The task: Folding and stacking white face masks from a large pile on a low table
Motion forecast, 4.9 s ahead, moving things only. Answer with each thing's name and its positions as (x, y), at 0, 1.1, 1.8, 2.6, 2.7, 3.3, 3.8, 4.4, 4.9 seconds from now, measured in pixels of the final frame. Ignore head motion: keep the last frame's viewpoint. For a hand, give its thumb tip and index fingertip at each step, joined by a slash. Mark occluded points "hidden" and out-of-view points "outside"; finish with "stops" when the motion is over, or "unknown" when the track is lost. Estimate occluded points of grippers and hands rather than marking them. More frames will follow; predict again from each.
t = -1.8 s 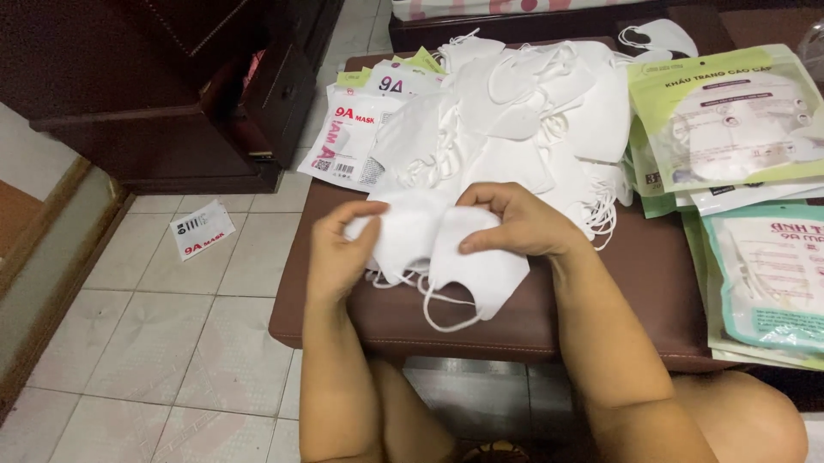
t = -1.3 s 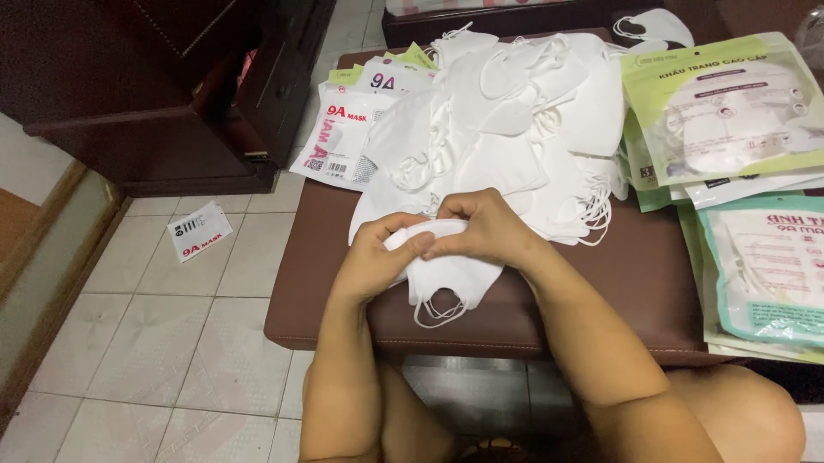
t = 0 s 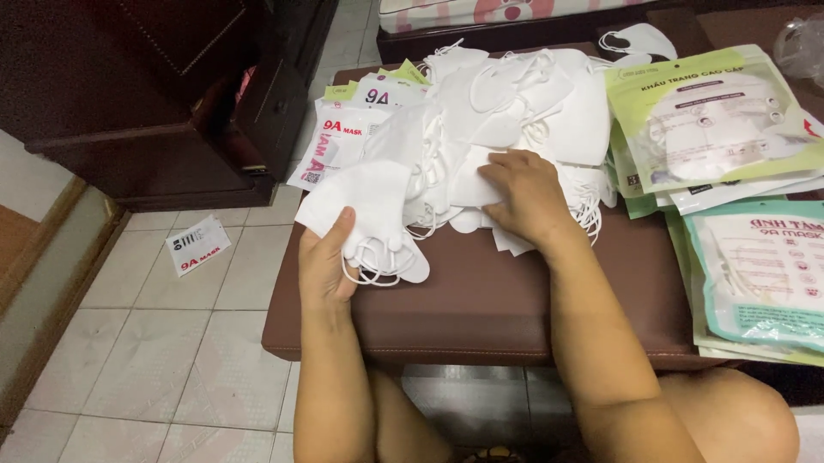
stack of white face masks: (363, 212) (394, 220) (415, 238) (371, 218) (376, 219) (361, 222) (318, 215) (326, 215) (321, 206)
white face mask: (479, 180) (484, 176) (426, 234) hidden hidden hidden hidden hidden hidden
white face mask: hidden hidden hidden (507, 147) (489, 186) (364, 219) hidden hidden hidden
white face mask: hidden hidden hidden hidden hidden hidden (398, 168) (440, 232) (412, 232)
left hand: (355, 204)/(345, 192) (373, 221)/(382, 203) (396, 211)/(393, 212) (341, 219)/(350, 201) (350, 216)/(356, 202) (348, 204)/(308, 192) (294, 218)/(289, 202) (299, 218)/(296, 205) (300, 207)/(297, 193)
right hand: (492, 208)/(483, 173) (527, 147)/(514, 152) (452, 215)/(457, 190) (519, 160)/(519, 153) (505, 184)/(513, 177) (472, 187)/(476, 174) (413, 186)/(399, 155) (480, 264)/(473, 235) (432, 224)/(435, 214)

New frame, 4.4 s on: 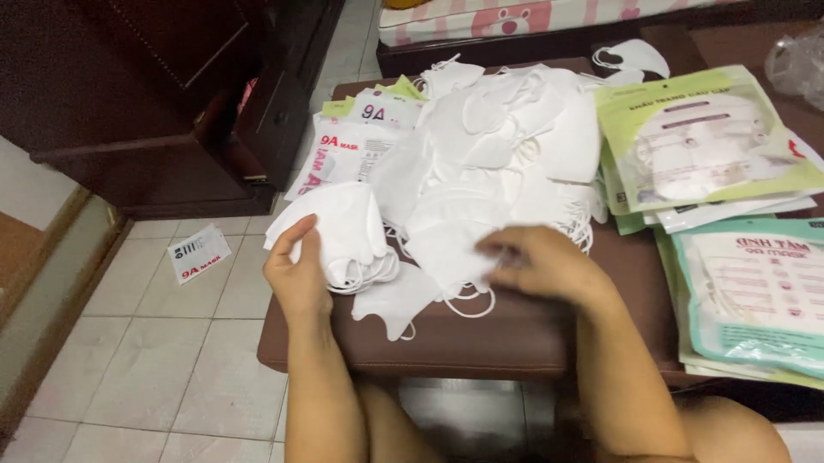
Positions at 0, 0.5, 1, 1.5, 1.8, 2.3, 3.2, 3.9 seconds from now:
stack of white face masks: (337, 229) (332, 220) (429, 250) (389, 223) (410, 217) (437, 223) (413, 218) (458, 243)
white face mask: (451, 247) (421, 246) (479, 245) (391, 223) hidden hidden hidden hidden
white face mask: hidden hidden hidden (473, 245) (476, 241) (510, 223) (416, 218) hidden
white face mask: hidden hidden hidden hidden hidden hidden (484, 221) (467, 237)
left hand: (311, 232)/(309, 219) (312, 221)/(309, 207) (396, 220)/(424, 218) (361, 216)/(345, 201) (380, 207)/(361, 183) (413, 210)/(423, 197) (388, 211)/(349, 176) (423, 207)/(434, 191)
right hand: (491, 280)/(483, 250) (441, 238)/(444, 227) (515, 223)/(513, 225) (495, 226)/(508, 209) (491, 236)/(493, 212) (546, 196)/(551, 190) (495, 220)/(498, 206) (478, 233)/(487, 226)

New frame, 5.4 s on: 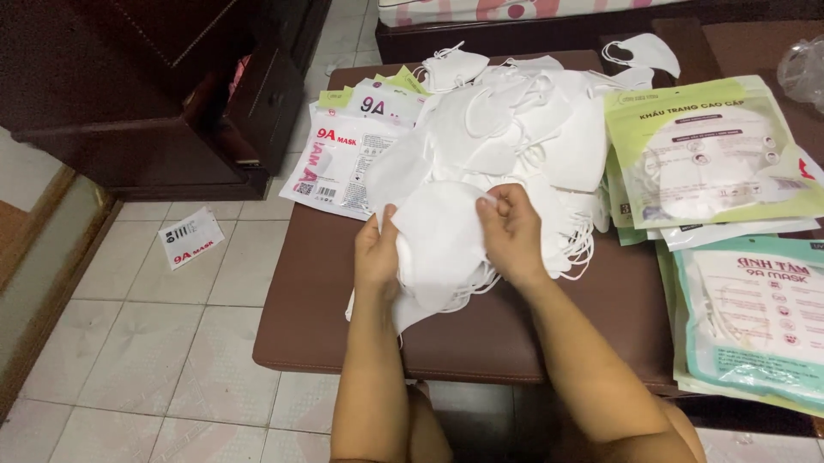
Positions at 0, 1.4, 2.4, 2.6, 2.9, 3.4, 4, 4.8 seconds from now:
stack of white face masks: (435, 244) (415, 229) (323, 216) (292, 224) (278, 228) (395, 235) (362, 225) (353, 224)
white face mask: (442, 238) (508, 206) (323, 216) hidden hidden hidden hidden hidden
white face mask: (409, 311) (409, 311) (409, 311) (361, 297) (363, 292) (417, 174) (352, 226) hidden
left hand: (392, 203)/(406, 206) (382, 216)/(354, 180) (289, 224)/(285, 210) (257, 238)/(248, 223) (242, 244)/(232, 234) (339, 215)/(359, 205) (326, 217)/(322, 207) (315, 230)/(319, 209)
right hand: (486, 203)/(486, 198) (559, 177)/(557, 175) (440, 243)/(441, 231) (382, 350)/(374, 320) (393, 316)/(393, 309) (481, 204)/(480, 195) (458, 210)/(456, 200) (447, 239)/(445, 223)

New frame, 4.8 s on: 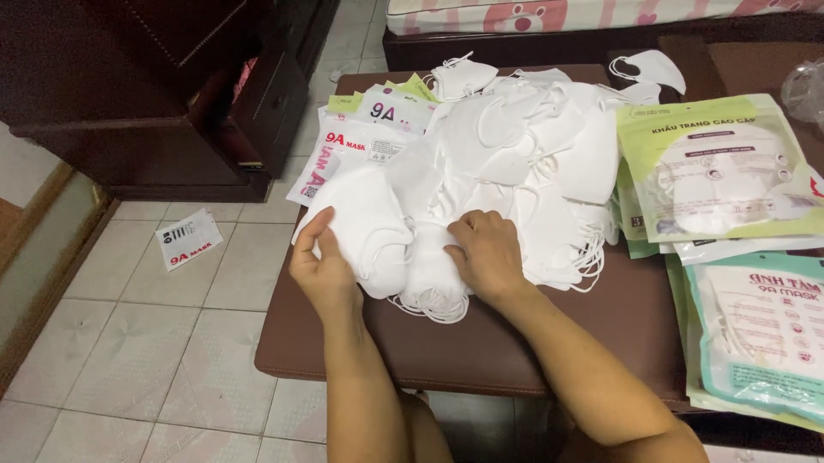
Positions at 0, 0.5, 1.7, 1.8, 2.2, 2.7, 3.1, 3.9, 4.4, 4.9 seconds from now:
stack of white face masks: (362, 228) (364, 225) (337, 224) (340, 219) (392, 233) (414, 235) (437, 246) stops
white face mask: (435, 255) (434, 251) (467, 144) (469, 204) (472, 237) (499, 218) (453, 245) hidden hidden hidden
white face mask: hidden hidden hidden hidden hidden hidden hidden (509, 188) (438, 236) hidden
left hand: (324, 232)/(328, 212) (327, 230)/(333, 210) (297, 236)/(299, 217) (298, 233)/(302, 214) (356, 226)/(368, 211) (376, 229)/(390, 213) (422, 223)/(423, 225) (407, 220)/(409, 219) (417, 220)/(412, 220) (417, 226)/(411, 223)
right hand: (453, 246)/(452, 230) (451, 253)/(455, 241) (489, 117)/(504, 104) (487, 174)/(507, 159) (482, 232)/(495, 193) (535, 185)/(538, 180) (491, 204)/(493, 197) (562, 176)/(567, 175) (520, 192)/(531, 182) (520, 203)/(526, 196)

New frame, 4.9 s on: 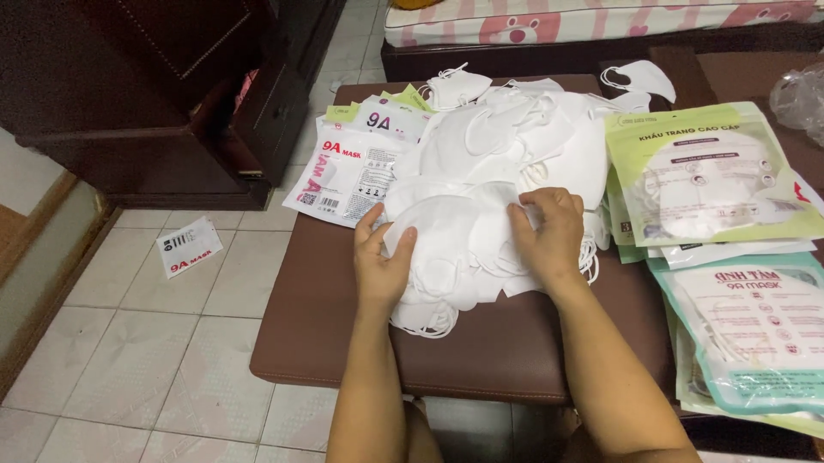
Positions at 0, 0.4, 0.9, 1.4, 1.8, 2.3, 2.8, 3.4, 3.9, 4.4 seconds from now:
stack of white face masks: (431, 247) (428, 238) (434, 242) (378, 227) (404, 226) (410, 229) (399, 229) (449, 254) (350, 217) (342, 219)
white face mask: (494, 229) (512, 196) (442, 232) (378, 225) hidden hidden hidden hidden hidden hidden
white face mask: hidden hidden hidden (493, 213) (498, 207) (415, 226) hidden hidden hidden hidden
white face mask: hidden hidden hidden hidden hidden hidden (479, 235) (455, 243) (350, 214) hidden
left hand: (412, 233)/(407, 231) (401, 223)/(404, 214) (422, 225)/(415, 216) (347, 227)/(332, 208) (375, 226)/(372, 210) (383, 222)/(371, 210) (380, 232)/(386, 225) (436, 225)/(430, 221) (316, 227)/(306, 217) (314, 228)/(310, 215)
right hand: (515, 211)/(521, 204) (546, 188)/(549, 189) (482, 215)/(487, 213) (499, 223)/(536, 180) (542, 190)/(546, 190) (462, 204)/(466, 192) (507, 209)/(508, 203) (479, 213)/(484, 205) (480, 238)/(483, 226) (442, 262)/(449, 225)

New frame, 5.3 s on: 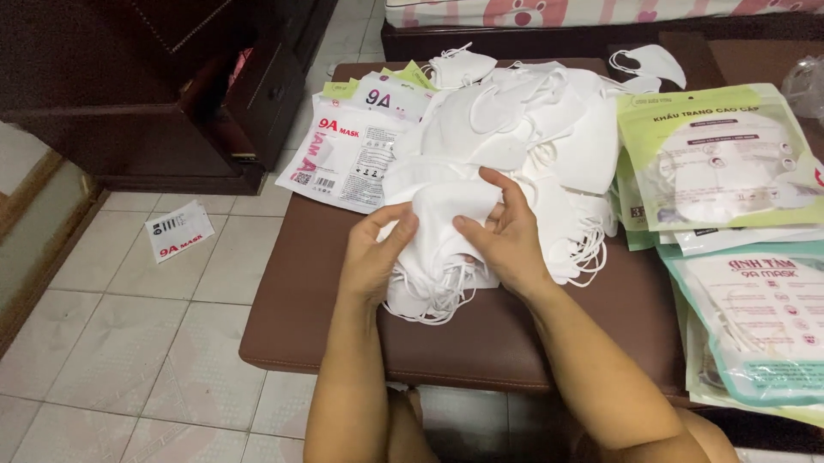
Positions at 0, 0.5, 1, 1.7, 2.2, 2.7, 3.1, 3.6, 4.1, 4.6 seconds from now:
stack of white face masks: (440, 238) (318, 206) (336, 204) (386, 224) (437, 245) (430, 236) (424, 233) (441, 241) (356, 197) (374, 206)
white face mask: (451, 221) (321, 202) hidden hidden hidden hidden hidden hidden hidden hidden
white face mask: hidden (421, 249) (426, 244) (467, 214) (442, 232) (432, 234) hidden hidden hidden hidden
white face mask: hidden hidden hidden hidden hidden (502, 218) (541, 166) (452, 237) (361, 197) (378, 206)
left hand: (415, 215)/(415, 205) (282, 200)/(293, 187) (295, 200)/(301, 190) (354, 217)/(367, 201) (398, 214)/(414, 223) (415, 211)/(413, 218) (407, 208)/(407, 215) (430, 216)/(428, 220) (331, 197)/(324, 187) (355, 201)/(341, 189)
right hand: (458, 222)/(482, 174) (443, 234)/(451, 205) (445, 247)/(460, 204) (506, 189)/(505, 182) (499, 196)/(498, 191) (496, 219)/(509, 198) (610, 157)/(621, 158) (505, 188)/(513, 182) (473, 212)/(486, 192) (465, 229)/(470, 209)

